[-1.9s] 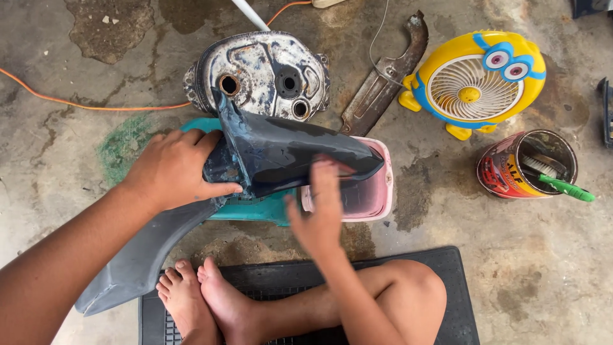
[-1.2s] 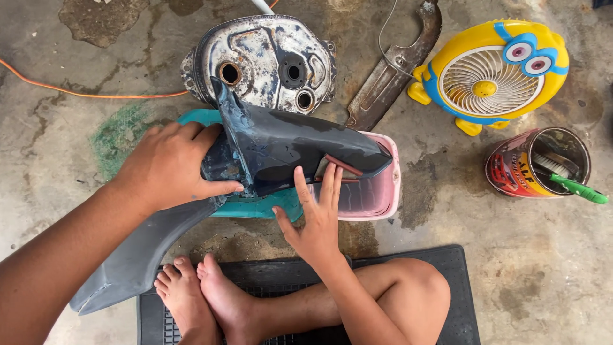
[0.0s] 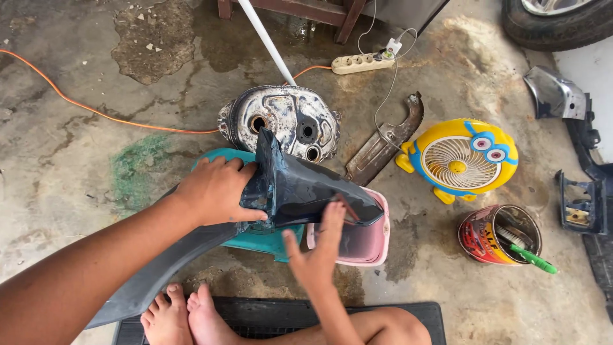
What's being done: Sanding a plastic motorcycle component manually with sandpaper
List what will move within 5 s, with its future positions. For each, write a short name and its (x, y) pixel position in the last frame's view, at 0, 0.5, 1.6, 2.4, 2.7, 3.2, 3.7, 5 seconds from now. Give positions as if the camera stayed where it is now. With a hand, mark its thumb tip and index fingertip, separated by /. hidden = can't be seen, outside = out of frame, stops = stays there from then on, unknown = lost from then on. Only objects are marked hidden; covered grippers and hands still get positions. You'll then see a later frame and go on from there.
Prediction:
folded reddish-brown sandpaper: (345, 208) (314, 205) (349, 205) (321, 207) (330, 208) (309, 210) (307, 209) (331, 217)
right hand: (286, 231)/(333, 202) (257, 258)/(296, 207) (305, 225)/(340, 200) (275, 244)/(303, 206) (274, 250)/(313, 209) (270, 253)/(290, 211) (261, 257)/(287, 212) (290, 239)/(313, 215)

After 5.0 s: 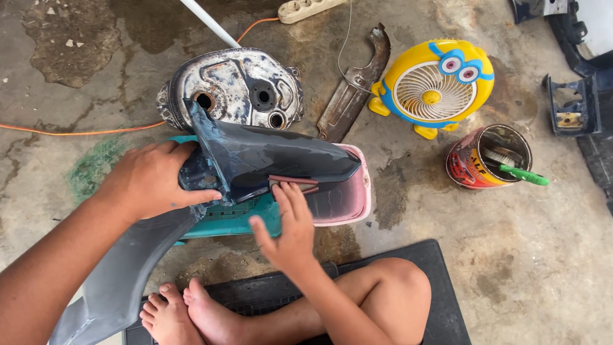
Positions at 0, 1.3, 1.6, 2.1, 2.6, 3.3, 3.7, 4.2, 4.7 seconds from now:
folded reddish-brown sandpaper: (293, 184) (348, 178) (351, 176) (338, 176) (357, 163) (339, 174) (353, 169) (339, 171) (359, 163)
right hand: (253, 217)/(273, 186) (327, 195)/(341, 172) (328, 193)/(343, 171) (318, 201)/(338, 168) (332, 192)/(355, 151) (313, 214)/(337, 167) (324, 199)/(350, 159) (314, 210)/(337, 165) (332, 195)/(357, 155)

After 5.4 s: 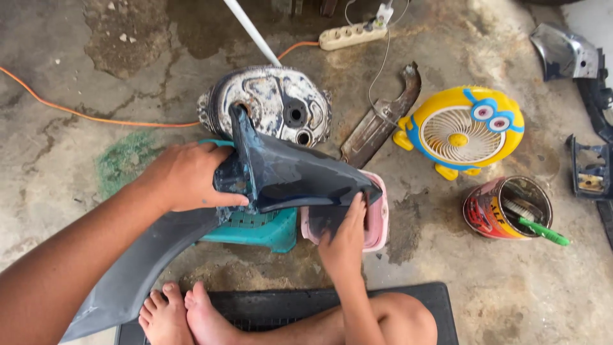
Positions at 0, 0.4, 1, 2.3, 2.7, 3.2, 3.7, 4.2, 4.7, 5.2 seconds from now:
folded reddish-brown sandpaper: (364, 199) (370, 196) (371, 195) (386, 186) (383, 188) (380, 190) (363, 201) (356, 221) (331, 221) (381, 209)
right hand: (327, 234)/(360, 193) (332, 225)/(370, 189) (336, 225)/(371, 189) (354, 211)/(385, 175) (354, 220)/(380, 178) (354, 218)/(382, 180) (329, 233)/(354, 194) (352, 234)/(352, 218) (327, 231)/(327, 221) (376, 211)/(381, 203)

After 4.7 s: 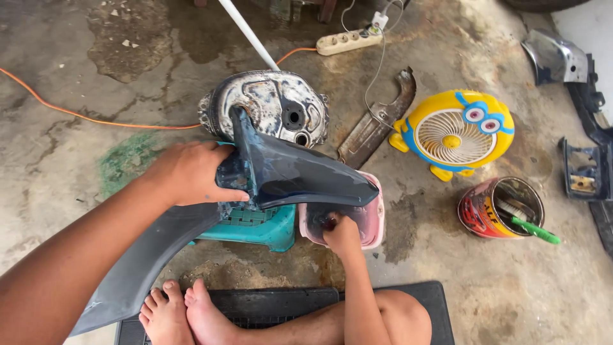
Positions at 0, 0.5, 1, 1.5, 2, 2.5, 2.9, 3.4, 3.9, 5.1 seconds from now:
folded reddish-brown sandpaper: (330, 221) (379, 207) (382, 182) (388, 186) (380, 201) (323, 226) (358, 208) (347, 201) (356, 200) (335, 206)
left hand: (245, 196)/(232, 153) (247, 202)/(231, 156) (246, 201)/(232, 155) (245, 202)/(226, 162) (247, 199)/(232, 153) (249, 196)/(234, 153) (249, 197)/(234, 154) (249, 197)/(234, 153) (249, 194)/(234, 151) (243, 210)/(230, 153)
right hand: (326, 230)/(326, 221) (374, 208)/(378, 201) (381, 184)/(391, 176) (388, 185)/(394, 178) (373, 204)/(378, 194) (322, 229)/(316, 221) (358, 219)/(356, 208) (343, 206)/(343, 196) (341, 210)/(346, 200) (330, 215)/(336, 206)

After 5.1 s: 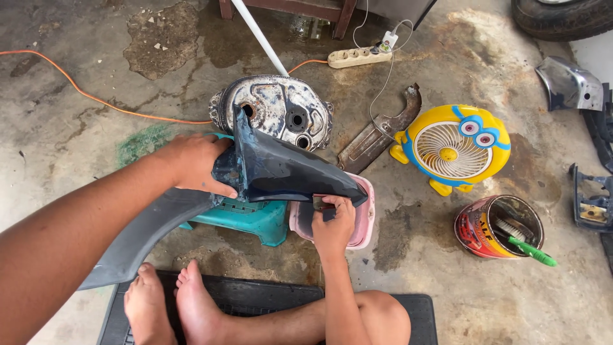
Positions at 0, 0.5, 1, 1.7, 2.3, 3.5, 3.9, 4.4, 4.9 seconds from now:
folded reddish-brown sandpaper: (324, 204) (324, 204) (328, 207) (317, 226) (315, 222) (316, 211) hidden hidden hidden
left hand: (234, 197)/(230, 145) (236, 195)/(224, 144) (235, 200)/(224, 152) (242, 192)/(231, 145) stops
right hand: (319, 212)/(325, 204) (321, 213)/(323, 204) (324, 217)/(325, 205) (310, 234)/(313, 227) (309, 233)/(314, 228) (314, 205)/(318, 209) (319, 199)/(319, 204) (314, 197)/(320, 189) (314, 197)/(321, 189)

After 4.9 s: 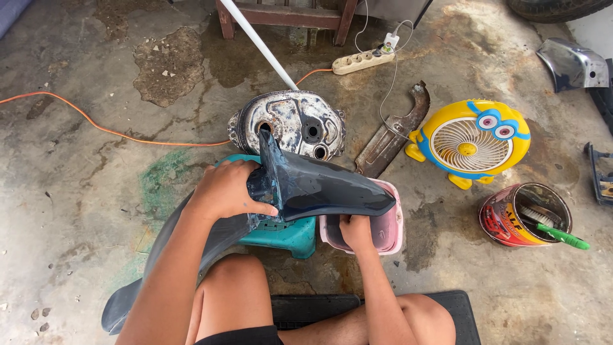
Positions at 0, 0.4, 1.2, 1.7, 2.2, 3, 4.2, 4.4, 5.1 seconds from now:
folded reddish-brown sandpaper: hidden hidden (333, 220) (378, 206) (296, 194) (346, 187) (364, 191) (352, 194) (365, 191)
right hand: (340, 206)/(345, 197) (339, 206)/(345, 198) (323, 220)/(333, 227) (374, 211)/(377, 200) (264, 240)/(283, 197) (317, 213)/(340, 183) (339, 213)/(358, 189) (320, 219)/(344, 190) (340, 208)/(361, 188)

